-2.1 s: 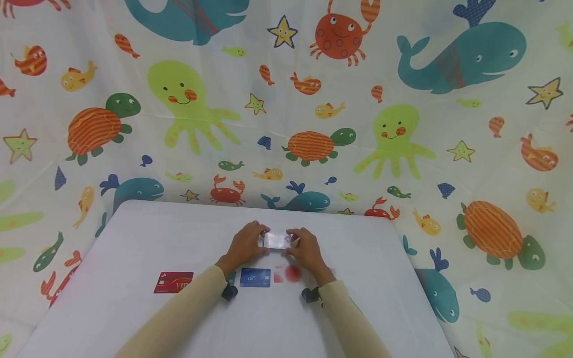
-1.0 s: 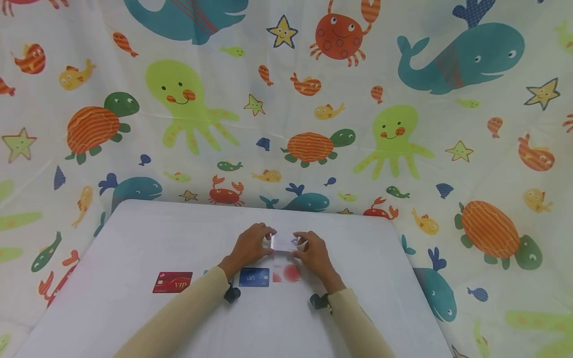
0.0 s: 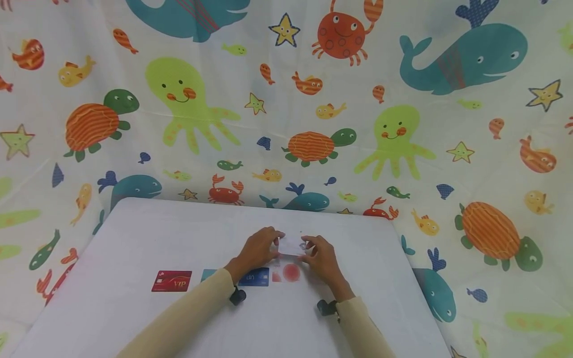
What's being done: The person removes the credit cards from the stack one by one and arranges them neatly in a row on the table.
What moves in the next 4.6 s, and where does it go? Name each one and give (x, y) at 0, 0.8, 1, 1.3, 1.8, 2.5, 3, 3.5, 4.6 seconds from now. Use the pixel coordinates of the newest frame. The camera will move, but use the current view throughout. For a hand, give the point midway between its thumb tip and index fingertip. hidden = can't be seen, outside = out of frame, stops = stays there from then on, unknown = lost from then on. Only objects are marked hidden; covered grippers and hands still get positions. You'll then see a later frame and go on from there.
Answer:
white credit card: (292, 246) (299, 249) (301, 249) (303, 250) (307, 251) (314, 253) (319, 255) (324, 258) (333, 262)
left hand: (278, 245) (285, 248) (286, 248) (289, 248) (293, 249) (299, 251) (303, 253) (308, 256) (317, 259)
right hand: (295, 248) (303, 251) (305, 251) (308, 251) (312, 252) (319, 254) (325, 256) (329, 259) (338, 264)

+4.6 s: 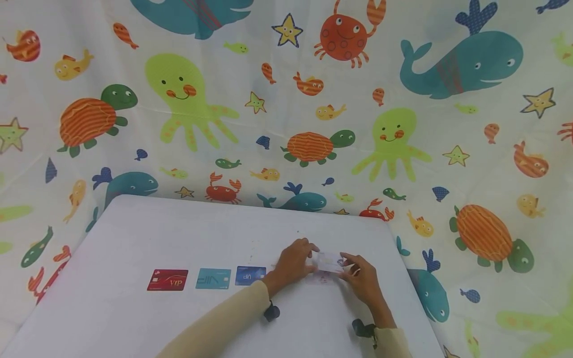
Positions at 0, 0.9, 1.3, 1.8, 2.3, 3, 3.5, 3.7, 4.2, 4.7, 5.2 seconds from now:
white credit card: (330, 263) (337, 266) (340, 266) (341, 268) (344, 270) (346, 272) stops
left hand: (315, 260) (323, 263) (325, 265) (328, 266) (330, 267) (331, 268) stops
right hand: (336, 264) (344, 268) (346, 269) (348, 270) (352, 271) stops

